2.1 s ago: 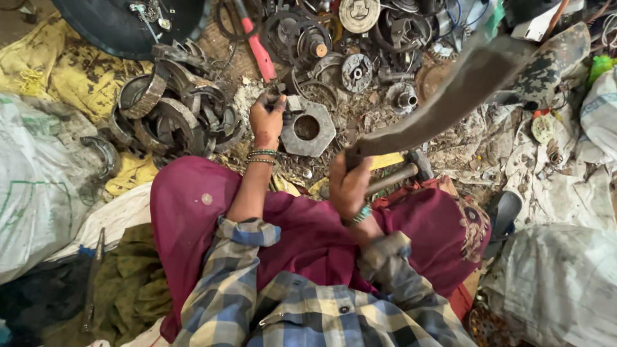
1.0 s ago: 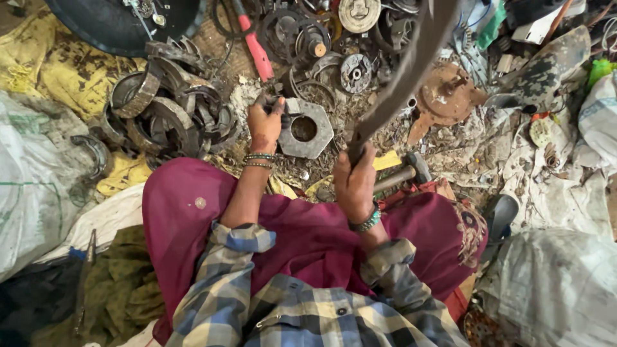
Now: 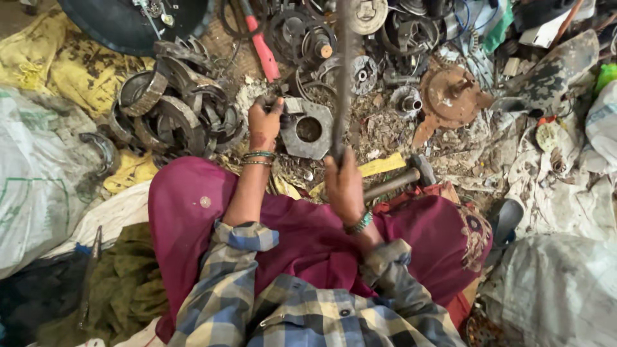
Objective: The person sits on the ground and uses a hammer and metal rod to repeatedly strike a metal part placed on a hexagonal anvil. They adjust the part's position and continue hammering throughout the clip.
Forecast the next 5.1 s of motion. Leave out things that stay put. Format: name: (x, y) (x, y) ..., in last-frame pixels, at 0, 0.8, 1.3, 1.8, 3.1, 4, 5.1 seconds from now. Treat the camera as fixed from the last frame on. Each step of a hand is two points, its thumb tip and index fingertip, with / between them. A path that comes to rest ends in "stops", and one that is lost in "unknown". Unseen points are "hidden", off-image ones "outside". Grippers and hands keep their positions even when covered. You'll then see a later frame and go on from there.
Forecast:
long curved machete blade: (343, 82) (355, 100) (435, 114) (431, 81) (308, 109) (459, 89) (451, 90)
right hand: (333, 161)/(336, 158) (324, 154)/(331, 152) (338, 156)/(346, 154) (348, 154)/(353, 146) (314, 161)/(325, 158) (351, 155)/(356, 147) (352, 156)/(357, 150)

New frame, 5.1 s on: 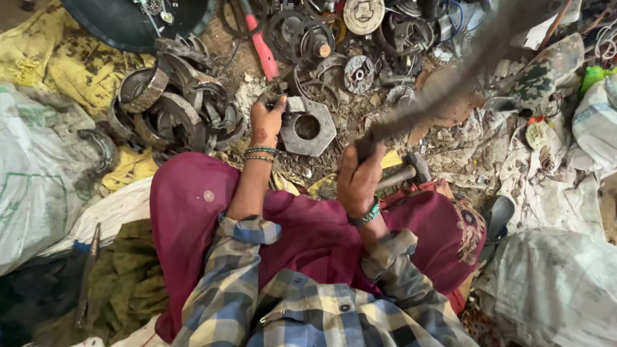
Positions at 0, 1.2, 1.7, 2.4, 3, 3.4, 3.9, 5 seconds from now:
long curved machete blade: (448, 89) (400, 88) (439, 87) (307, 99) (309, 110) (370, 103) (379, 97) (387, 124)
right hand: (350, 153)/(355, 148) (332, 151)/(342, 147) (340, 153)/(345, 148) (314, 160)/(323, 156) (315, 164)/(325, 159) (326, 159)/(336, 155) (328, 159)/(340, 150) (328, 158)/(337, 155)

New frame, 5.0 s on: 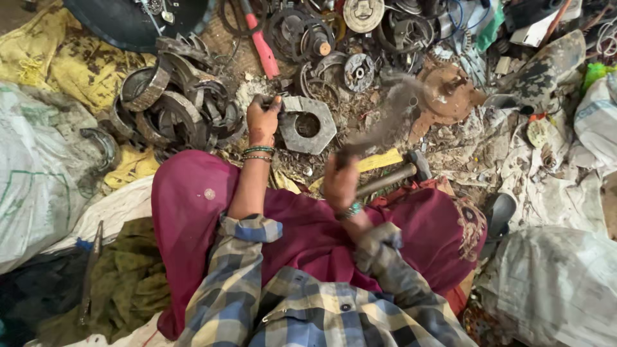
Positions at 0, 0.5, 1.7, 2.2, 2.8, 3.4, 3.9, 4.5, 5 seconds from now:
long curved machete blade: (386, 125) (395, 94) (304, 109) (325, 107) (305, 112) (310, 111) (303, 109) (312, 112) (310, 110)
right hand: (328, 159)/(336, 156) (335, 155)/(344, 147) (309, 164)/(318, 159) (314, 159)/(322, 157) (310, 162)/(319, 160) (309, 163)/(319, 158) (311, 160)/(324, 154) (308, 161)/(321, 158) (312, 161)/(322, 160)

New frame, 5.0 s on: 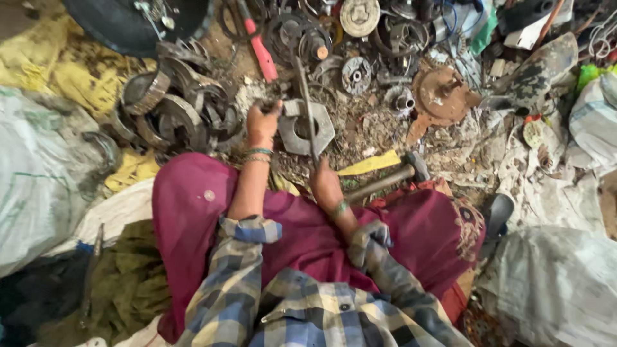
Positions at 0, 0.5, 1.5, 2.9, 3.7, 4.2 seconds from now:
long curved machete blade: (308, 111) (316, 104) (421, 133) (323, 87) (328, 90) (339, 113)
small curved metal brake shoe: (283, 107) (280, 105) (280, 106) (273, 105) stops
left hand: (281, 102)/(273, 106) (277, 101)/(272, 107) (275, 102)/(271, 107) (269, 101)/(264, 107) stops
right hand: (312, 161)/(322, 160) (309, 160)/(317, 156) (328, 154)/(335, 153) (316, 159)/(325, 158) (313, 156)/(323, 155) (341, 171)/(347, 169)

